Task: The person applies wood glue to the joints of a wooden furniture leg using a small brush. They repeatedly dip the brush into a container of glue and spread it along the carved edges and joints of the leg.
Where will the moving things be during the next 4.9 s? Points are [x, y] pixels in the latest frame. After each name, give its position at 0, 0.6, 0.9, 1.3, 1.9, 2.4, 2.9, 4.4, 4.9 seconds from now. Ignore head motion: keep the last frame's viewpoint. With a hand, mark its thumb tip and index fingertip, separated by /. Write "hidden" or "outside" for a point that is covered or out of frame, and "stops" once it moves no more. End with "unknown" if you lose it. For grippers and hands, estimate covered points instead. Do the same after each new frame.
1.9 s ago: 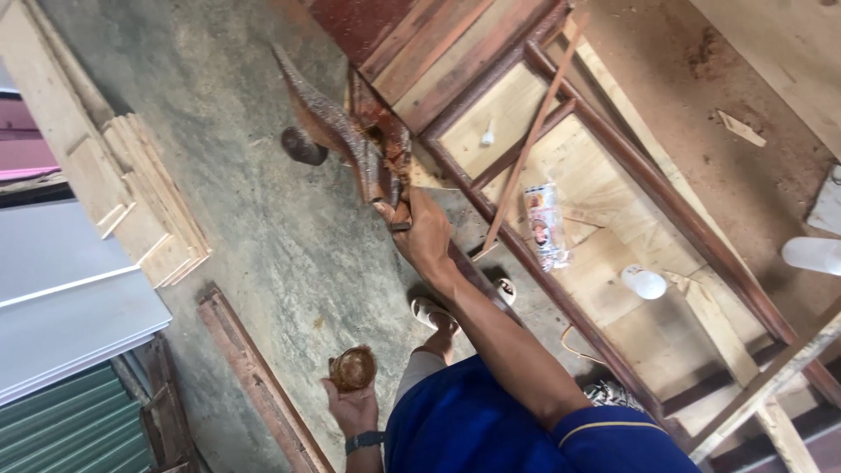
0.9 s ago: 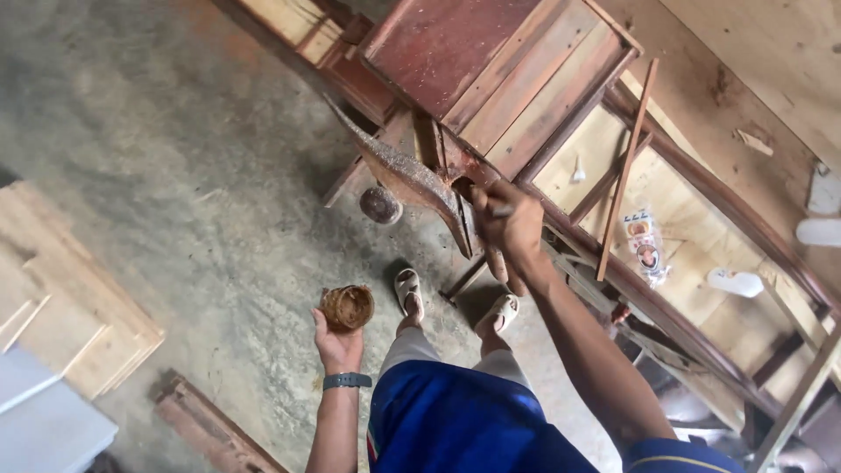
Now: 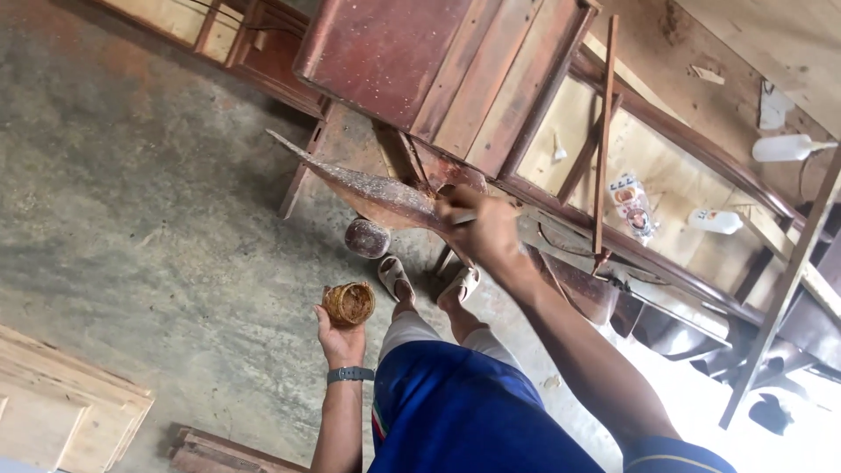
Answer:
small round container of brown glue: [348, 305] [343, 304] [348, 307] [347, 316] [371, 342] [414, 387] [430, 401] [450, 388] [453, 382]
short wooden glue applicator stick: [460, 210] [476, 211] [520, 226] [507, 229] [503, 221] [505, 207] [553, 225] [598, 213] [539, 222]
long thin reddish wooden strip: [606, 134] [606, 134] [606, 134] [606, 134] [606, 134] [606, 134] [606, 134] [600, 127] [543, 146]
left hand: [315, 299]/[330, 291] [311, 302]/[326, 292] [315, 304]/[330, 295] [316, 313]/[331, 302] [341, 345]/[351, 331] [393, 410]/[391, 383] [413, 423]/[407, 396] [438, 408]/[427, 384] [440, 399]/[428, 375]
right hand: [434, 207]/[442, 206] [507, 214]/[500, 216] [555, 230]/[548, 225] [545, 232]/[538, 232] [538, 227]/[534, 229] [537, 217]/[536, 215] [576, 225]/[577, 226] [628, 227]/[602, 215] [553, 229]/[548, 236]

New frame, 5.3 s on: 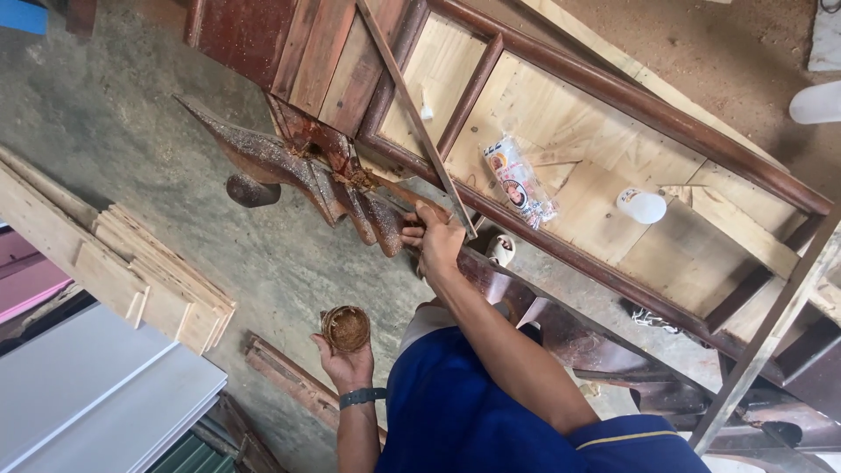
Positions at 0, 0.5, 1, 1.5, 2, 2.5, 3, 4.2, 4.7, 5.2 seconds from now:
small round container of brown glue: [346, 328] [344, 338] [339, 357] [341, 362] [360, 381] [370, 386] [371, 379] [377, 373] stops
short wooden glue applicator stick: [407, 196] [396, 156] [355, 133] [323, 127] [355, 126] [371, 125] [372, 125] [370, 143] [391, 198] [390, 206]
left hand: [313, 332]/[330, 314] [311, 346]/[327, 325] [308, 368]/[319, 347] [308, 378]/[324, 355] [328, 398]/[341, 372] [340, 403]/[348, 379] [341, 396]/[349, 373] [346, 389]/[355, 366] stops
right hand: [419, 202]/[418, 207] [396, 152]/[399, 151] [353, 135]/[358, 133] [329, 133]/[331, 129] [351, 132]/[365, 137] [353, 105]/[373, 81] [350, 125]/[365, 126] [363, 160]/[364, 159] [397, 221]/[382, 201] [388, 206]/[375, 202]

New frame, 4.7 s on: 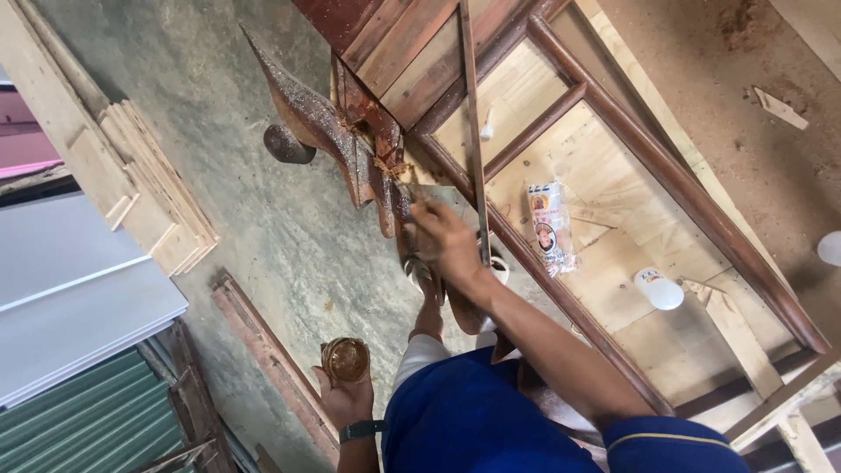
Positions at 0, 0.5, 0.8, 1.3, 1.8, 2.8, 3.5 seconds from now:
small round container of brown glue: [346, 360] [348, 360] [345, 365] [348, 367] [350, 363] [349, 357] [349, 267]
short wooden glue applicator stick: [418, 208] [414, 215] [410, 213] [415, 212] [411, 210] [399, 198] [369, 321]
left hand: [311, 369]/[326, 347] [314, 367]/[331, 344] [312, 375]/[328, 352] [316, 377]/[333, 354] [315, 372]/[332, 349] [316, 367]/[331, 345] [305, 260]/[339, 239]
right hand: [417, 231]/[409, 208] [413, 214]/[401, 206] [424, 242]/[402, 216] [410, 224]/[404, 212] [419, 227]/[402, 214] [417, 216]/[386, 194] [383, 341]/[375, 325]

